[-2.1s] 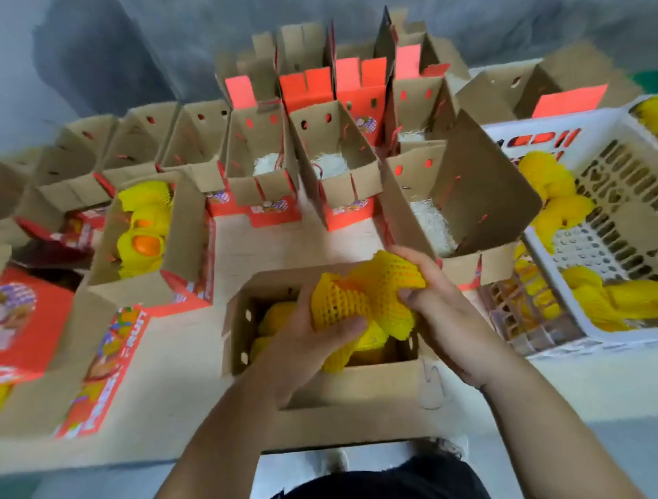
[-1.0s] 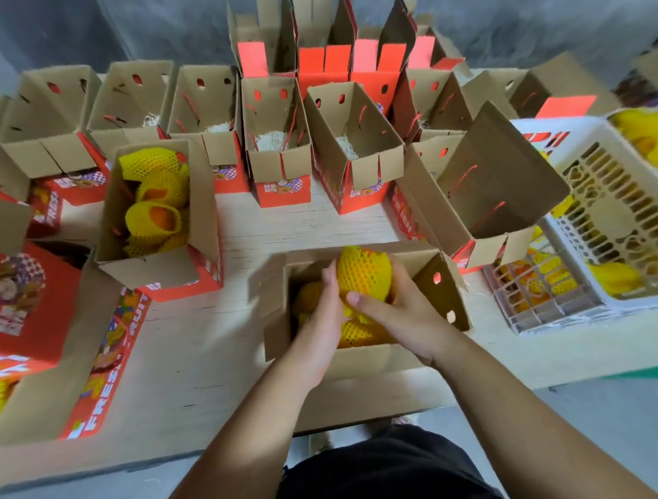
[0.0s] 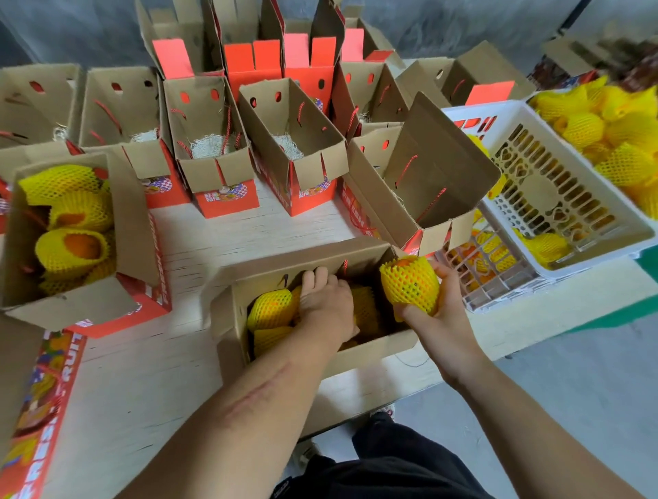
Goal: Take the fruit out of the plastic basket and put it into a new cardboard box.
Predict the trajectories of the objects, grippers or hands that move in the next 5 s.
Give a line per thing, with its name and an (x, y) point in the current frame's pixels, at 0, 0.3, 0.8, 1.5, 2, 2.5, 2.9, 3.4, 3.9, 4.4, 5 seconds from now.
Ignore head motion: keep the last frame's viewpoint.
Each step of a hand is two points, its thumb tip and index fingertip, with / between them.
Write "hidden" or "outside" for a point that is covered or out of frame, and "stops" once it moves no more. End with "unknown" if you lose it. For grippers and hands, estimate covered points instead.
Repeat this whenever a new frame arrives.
fruit in yellow foam net: (410, 286) (414, 287) (372, 313) stops
fruit in yellow foam net: hidden hidden hidden hidden (464, 159) (464, 159) (467, 164) (491, 173) (488, 165) (497, 163) (487, 167)
left hand: (356, 321)/(336, 288) (360, 318)/(339, 281) (341, 293)/(342, 283) (394, 275)/(394, 286) (542, 194)/(540, 194) (474, 171)/(467, 153) (473, 179)/(462, 155) (512, 175)/(480, 188) (487, 158)/(475, 175) (505, 182)/(479, 152) (507, 176)/(472, 159)
right hand: (396, 307)/(422, 264) (401, 305)/(429, 264) (387, 326)/(364, 295) (396, 288)/(393, 286) (545, 198)/(538, 174) (455, 181)/(454, 150) (456, 183)/(456, 161) (489, 168)/(471, 177) (492, 173)/(473, 158) (508, 150)/(488, 167) (458, 155)/(468, 138)

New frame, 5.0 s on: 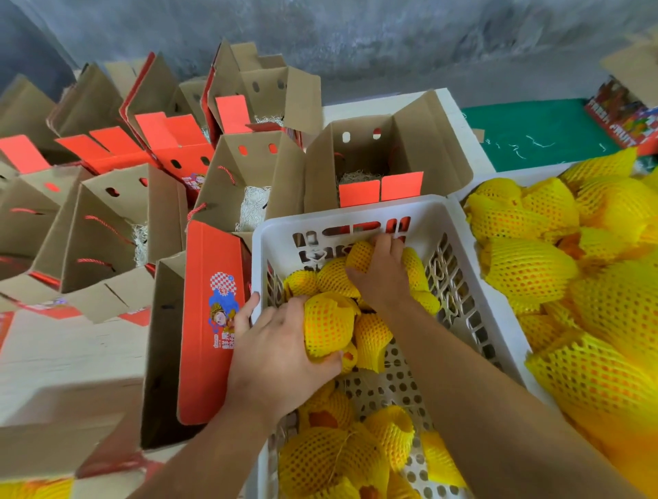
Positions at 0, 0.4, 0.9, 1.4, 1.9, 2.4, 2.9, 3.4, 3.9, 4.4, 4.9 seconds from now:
red and brown cardboard fruit box: (62, 463) (62, 463) (62, 463) (62, 463) (62, 463) (62, 463) (62, 463) (62, 463) (62, 463) (62, 463) outside
fruit in yellow foam net: (329, 325) (326, 319) (242, 426) outside outside outside stops
fruit in yellow foam net: (362, 260) (363, 278) (352, 397) outside outside outside stops
fruit in yellow foam net: (425, 303) (425, 303) (425, 303) (425, 303) (425, 303) (425, 303) (425, 303) (413, 316) (362, 454) outside outside
left hand: (345, 354)/(308, 308) (346, 341)/(304, 300) (233, 459)/(227, 368) outside outside outside (325, 427)/(333, 421) (321, 415)/(324, 407) outside/(344, 444) outside outside
right hand: (346, 272)/(370, 243) (354, 296)/(371, 253) (313, 437)/(315, 362) outside outside outside (379, 407)/(380, 352) (419, 342)/(412, 308) (354, 467)/(354, 429) outside outside

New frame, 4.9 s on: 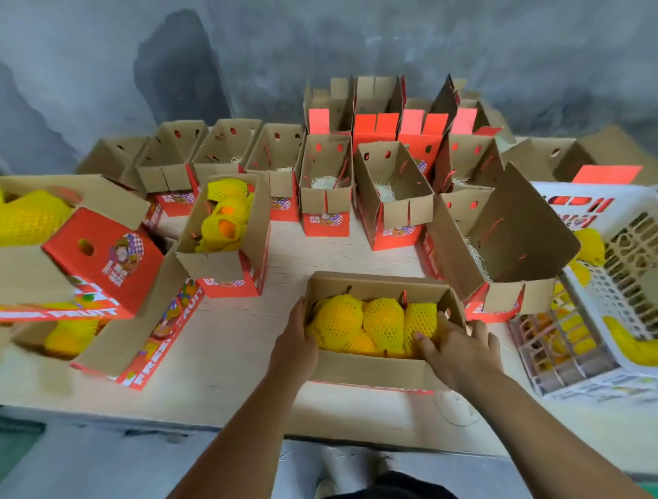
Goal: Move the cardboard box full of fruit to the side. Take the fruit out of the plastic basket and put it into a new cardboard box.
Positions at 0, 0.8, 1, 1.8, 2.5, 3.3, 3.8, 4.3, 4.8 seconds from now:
red and brown cardboard fruit box: (380, 331) (260, 336) (250, 347) (214, 334) (164, 352) stops
red and brown cardboard fruit box: (493, 252) (493, 252) (493, 252) (493, 252) (493, 252) (463, 290) (438, 327) (426, 315) (426, 315)
fruit in yellow foam net: (422, 326) (193, 287) (193, 287) (193, 287) (193, 287) (193, 287) (193, 287) hidden hidden
left hand: (317, 312)/(307, 286) (166, 383)/(162, 346) (170, 424)/(163, 388) (211, 387)/(211, 405) (455, 298)/(463, 296) (547, 374)/(520, 363) (514, 361)/(475, 357) (620, 294)/(619, 301) (581, 276)/(574, 284)
right hand: (419, 330)/(433, 321) (288, 363)/(311, 312) (266, 324)/(300, 283) (219, 337)/(233, 323) (453, 304)/(449, 280) (507, 326)/(506, 275) (499, 297)/(486, 285) (626, 314)/(613, 293) (609, 380)/(581, 345)

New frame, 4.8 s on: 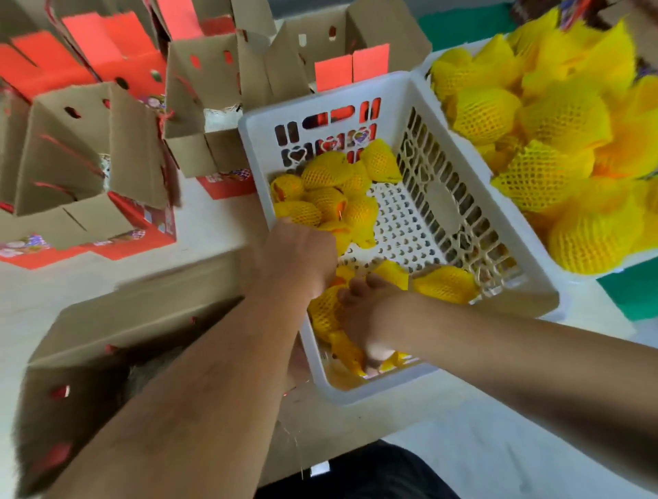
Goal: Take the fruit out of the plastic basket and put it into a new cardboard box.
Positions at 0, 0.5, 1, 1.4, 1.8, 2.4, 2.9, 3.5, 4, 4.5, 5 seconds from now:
fruit in yellow foam net: (350, 352) (358, 340) (366, 287) (354, 187) (359, 197) (354, 204) (353, 219) (327, 213) (89, 360) (145, 373) (148, 380)
fruit in yellow foam net: (361, 219) (361, 219) (361, 219) hidden hidden hidden (362, 215) (375, 215) (154, 345) (197, 359) (201, 355)
left hand: (327, 243)/(316, 260) (331, 239)/(321, 255) (339, 235)/(327, 249) (362, 226)/(338, 233) (354, 211)/(327, 213) (365, 239)/(335, 190) (358, 254)/(330, 207) (353, 223)/(330, 196) (76, 340)/(115, 332) (139, 360)/(132, 356) (201, 301)/(220, 295)
right hand: (364, 370)/(352, 320) (384, 366)/(371, 327) (383, 322)/(371, 298) (354, 215)/(337, 208) (367, 219)/(337, 186) (343, 207)/(323, 202) (362, 242)/(364, 208) (349, 209)/(374, 200) (120, 379)/(139, 340) (188, 376)/(217, 325) (197, 311)/(184, 283)

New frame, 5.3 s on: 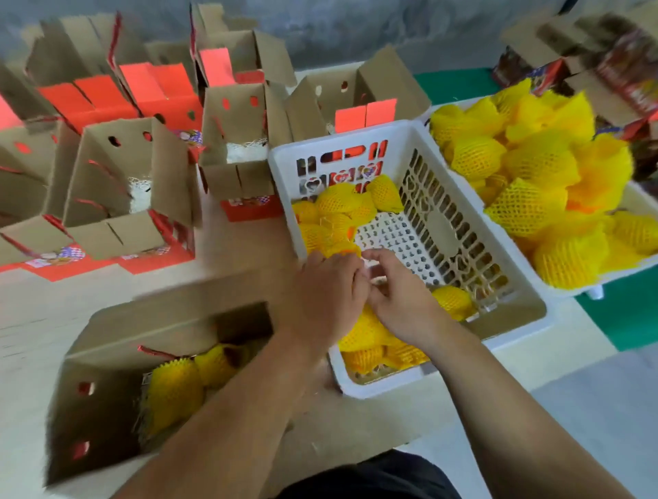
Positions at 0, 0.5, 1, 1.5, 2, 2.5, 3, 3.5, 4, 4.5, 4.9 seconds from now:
fruit in yellow foam net: (393, 300) (391, 301) (374, 237) (230, 304) (243, 349) hidden hidden hidden hidden hidden hidden
fruit in yellow foam net: (385, 194) (385, 194) (385, 194) (385, 194) (385, 194) (385, 194) (385, 194) (385, 194) (382, 204) (354, 230) (348, 230)
left hand: (360, 274)/(359, 278) (341, 267)/(341, 277) (363, 231)/(351, 230) (185, 273)/(191, 262) (173, 410)/(181, 406) (211, 326)/(226, 326) (332, 250)/(347, 251) (348, 228)/(343, 239) (341, 232)/(335, 243) (379, 241)/(336, 205) (364, 236)/(341, 190)
right hand: (365, 280)/(361, 256) (408, 320)/(380, 289) (372, 242)/(360, 218) (226, 311)/(218, 284) (254, 345)/(265, 332) (208, 336)/(203, 314) (334, 256)/(334, 231) (377, 219)/(377, 192) (382, 212)/(386, 187) (356, 234)/(345, 202) (348, 201)/(338, 179)

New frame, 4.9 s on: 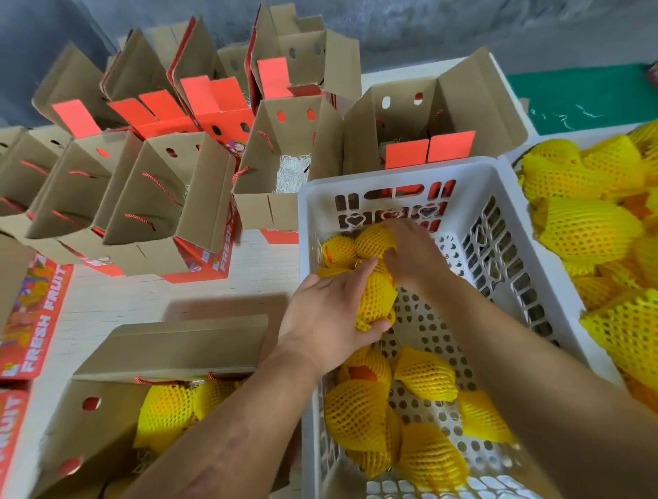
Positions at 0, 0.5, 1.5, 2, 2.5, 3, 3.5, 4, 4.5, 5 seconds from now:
fruit in yellow foam net: (374, 298) (372, 297) (330, 323) (48, 423) outside (36, 417) (48, 474) (155, 467) (151, 439) outside
fruit in yellow foam net: (376, 241) (372, 246) (385, 333) (63, 452) (103, 471) hidden hidden hidden hidden outside
left hand: (389, 317)/(371, 250) (387, 315)/(362, 239) (344, 317)/(343, 284) (27, 409)/(102, 385) outside/(4, 390) (61, 417)/(53, 382) (9, 449)/(61, 396) (95, 472)/(117, 468) (112, 434)/(120, 436) (272, 392)/(270, 408)
right hand: (390, 250)/(382, 220) (366, 251)/(374, 225) (398, 299)/(396, 305) (85, 405)/(111, 374) (98, 452)/(127, 419) (106, 465)/(131, 447) (77, 438)/(100, 410) (166, 489)/(186, 433) (166, 445)/(177, 427) (261, 411)/(257, 438)

